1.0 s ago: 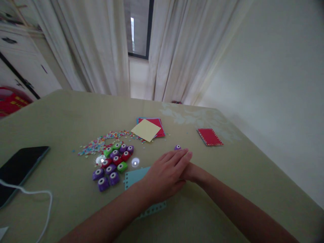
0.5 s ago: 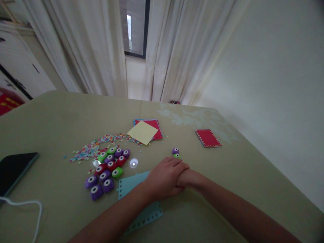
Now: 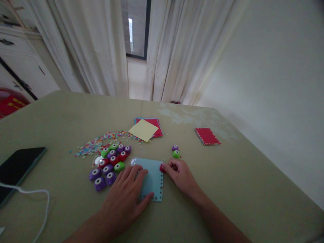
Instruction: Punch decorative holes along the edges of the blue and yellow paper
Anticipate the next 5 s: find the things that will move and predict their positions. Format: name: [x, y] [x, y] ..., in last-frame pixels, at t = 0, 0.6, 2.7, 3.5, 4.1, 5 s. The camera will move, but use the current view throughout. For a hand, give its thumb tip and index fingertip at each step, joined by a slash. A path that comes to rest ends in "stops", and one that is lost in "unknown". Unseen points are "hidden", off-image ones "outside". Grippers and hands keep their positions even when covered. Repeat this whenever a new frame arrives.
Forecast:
light blue paper sheet: [147, 180] [144, 193] [144, 205] [148, 208] [141, 215] [144, 220]
red craft punch: [163, 167] [172, 150] stops
left hand: [149, 188]/[150, 174] [142, 207]/[144, 191] unknown
right hand: [164, 163]/[169, 173] [170, 158]/[168, 151] [155, 187]/[153, 187] [154, 190]/[151, 189] [150, 200]/[145, 199] [144, 210]/[135, 207]

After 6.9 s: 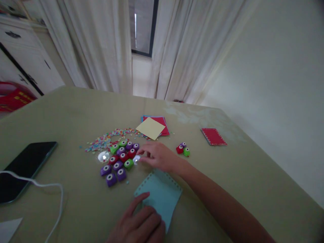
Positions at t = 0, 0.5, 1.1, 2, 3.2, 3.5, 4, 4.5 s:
light blue paper sheet: [158, 196] [153, 190] [153, 192] [155, 194] stops
green craft punch: [129, 164] [136, 164] [174, 173] [170, 174] stops
left hand: [161, 224]/[164, 228] [148, 204]/[160, 200] [150, 216]/[160, 189] [154, 213]/[159, 189] [153, 212]/[160, 189] [154, 210]/[160, 188] [155, 213]/[161, 192] [156, 212]/[159, 192]
right hand: [139, 161]/[138, 157] [136, 169]/[135, 164] [173, 177]/[173, 171] stops

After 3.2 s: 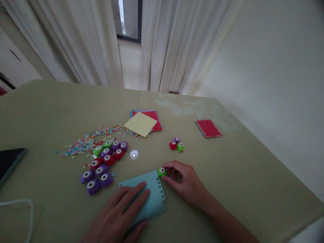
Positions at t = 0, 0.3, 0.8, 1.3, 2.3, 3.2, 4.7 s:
left hand: [142, 217]/[150, 191] [143, 216]/[150, 191] [145, 218]/[151, 194] [144, 218]/[149, 194] [142, 215]/[152, 197] [136, 211]/[149, 195] [186, 179]/[199, 151]
right hand: [163, 178]/[161, 170] [163, 178]/[161, 169] [163, 178]/[160, 170] [163, 178]/[162, 169] [165, 177]/[161, 170] [165, 177]/[162, 171] [163, 163]/[162, 146]

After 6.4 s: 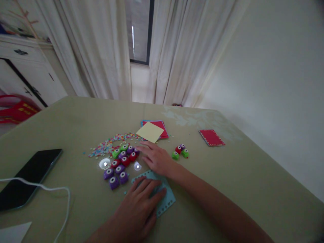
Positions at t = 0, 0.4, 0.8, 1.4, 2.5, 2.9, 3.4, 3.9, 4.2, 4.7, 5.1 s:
light blue paper sheet: [153, 193] [150, 187] [149, 179] stops
purple craft punch: [137, 151] [164, 164] [171, 173] [170, 177] [172, 185] [170, 188] [171, 188] [171, 188] [171, 187] [171, 187] hidden
left hand: [152, 208]/[167, 192] [154, 202]/[159, 179] [154, 190]/[156, 171] [154, 191]/[155, 174] [155, 191]/[153, 171] [154, 191]/[156, 171] [152, 189]/[156, 172] [152, 189]/[156, 171] [152, 189]/[156, 171] [153, 188]/[158, 170] [187, 203]/[196, 170]
right hand: [143, 157]/[135, 149] [164, 166]/[162, 162] [171, 178]/[171, 173] [168, 183]/[171, 177] [171, 189]/[171, 182] [170, 194]/[170, 186] [171, 194]/[171, 186] [171, 194]/[171, 186] [170, 194]/[171, 186] [170, 188]/[174, 184] [170, 181]/[168, 170]

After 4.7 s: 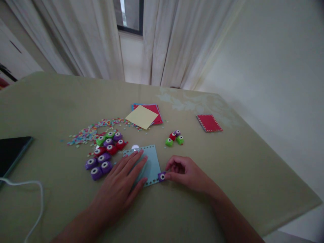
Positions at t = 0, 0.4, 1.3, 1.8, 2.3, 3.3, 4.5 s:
purple craft punch: [162, 177] hidden hidden [163, 176] [174, 142] [178, 143] [178, 143]
red craft punch: [120, 144] [120, 144] [120, 144] [120, 144] [120, 144] [163, 160] [159, 166]
left hand: [144, 178]/[149, 159] [179, 193]/[191, 161] [196, 180]/[208, 163] [145, 173]/[151, 161] [147, 185]/[154, 166] [145, 177]/[149, 160] [143, 176]/[148, 158]
right hand: [161, 179]/[167, 173] [162, 170]/[160, 158] [180, 169]/[180, 153] [160, 180]/[172, 179] [165, 145]/[170, 150] [164, 167]/[161, 159] [160, 169]/[155, 165]

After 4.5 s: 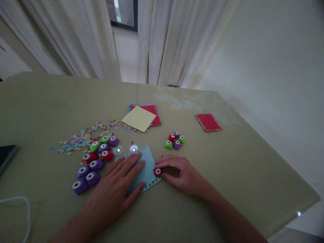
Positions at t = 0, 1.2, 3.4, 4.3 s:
red craft punch: [158, 172] hidden [172, 151] [172, 151]
red craft punch: [107, 156] [107, 156] [107, 156] [164, 170]
left hand: [142, 182]/[146, 162] [178, 184]/[192, 155] [139, 188]/[146, 170] [138, 185]/[142, 166]
right hand: [159, 175]/[154, 170] [158, 162]/[156, 148] [101, 199]/[96, 187] [163, 171]/[165, 167]

